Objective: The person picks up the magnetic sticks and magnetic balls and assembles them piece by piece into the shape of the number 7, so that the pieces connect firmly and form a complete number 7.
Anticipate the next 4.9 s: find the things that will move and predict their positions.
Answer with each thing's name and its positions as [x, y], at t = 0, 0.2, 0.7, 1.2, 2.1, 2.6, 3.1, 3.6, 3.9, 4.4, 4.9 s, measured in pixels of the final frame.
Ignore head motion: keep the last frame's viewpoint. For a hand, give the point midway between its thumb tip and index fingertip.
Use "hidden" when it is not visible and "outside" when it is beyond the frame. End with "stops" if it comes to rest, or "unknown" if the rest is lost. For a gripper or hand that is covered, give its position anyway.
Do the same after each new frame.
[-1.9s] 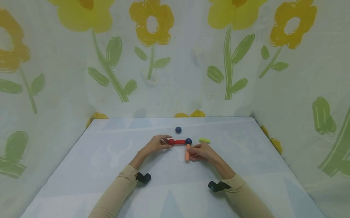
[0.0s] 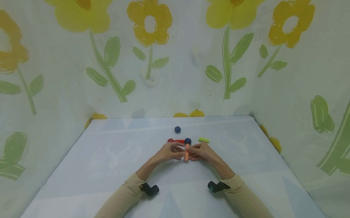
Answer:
right hand: [186, 151] [186, 151] [187, 151] [187, 151] [193, 149] [198, 144] [201, 139] stops

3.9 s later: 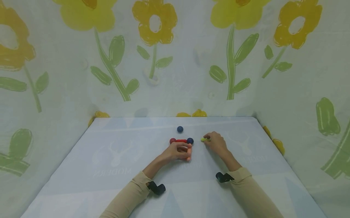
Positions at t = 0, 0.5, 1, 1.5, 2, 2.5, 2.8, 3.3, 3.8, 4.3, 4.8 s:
yellow-green magnetic stick: [206, 140] [206, 140] [206, 141] [204, 144] [201, 148] [199, 153] [197, 157] [196, 164] [193, 167] stops
right hand: [204, 140] [204, 140] [204, 142] [202, 145] [199, 149] [196, 155] [194, 157] [192, 163] [190, 167] stops

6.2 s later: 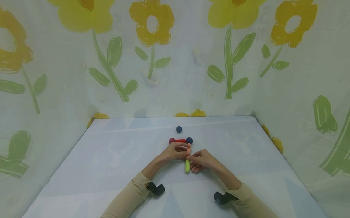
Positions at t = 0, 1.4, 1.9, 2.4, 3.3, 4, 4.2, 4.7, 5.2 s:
dark blue magnetic ball: [179, 129] [179, 129] [179, 129] [179, 129] [180, 129] [179, 128] [179, 128] [178, 133] [182, 147]
left hand: [188, 150] [177, 129] [176, 129] [178, 129] [178, 130] [178, 129] [178, 129] [178, 134] [182, 149]

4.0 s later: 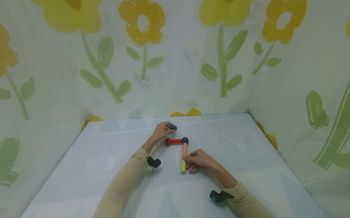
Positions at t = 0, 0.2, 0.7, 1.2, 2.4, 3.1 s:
dark blue magnetic ball: [174, 128] [174, 128] [173, 133] [177, 148] [182, 175] [182, 176]
left hand: [173, 129] [173, 129] [173, 134] [177, 149] [181, 177] [182, 177]

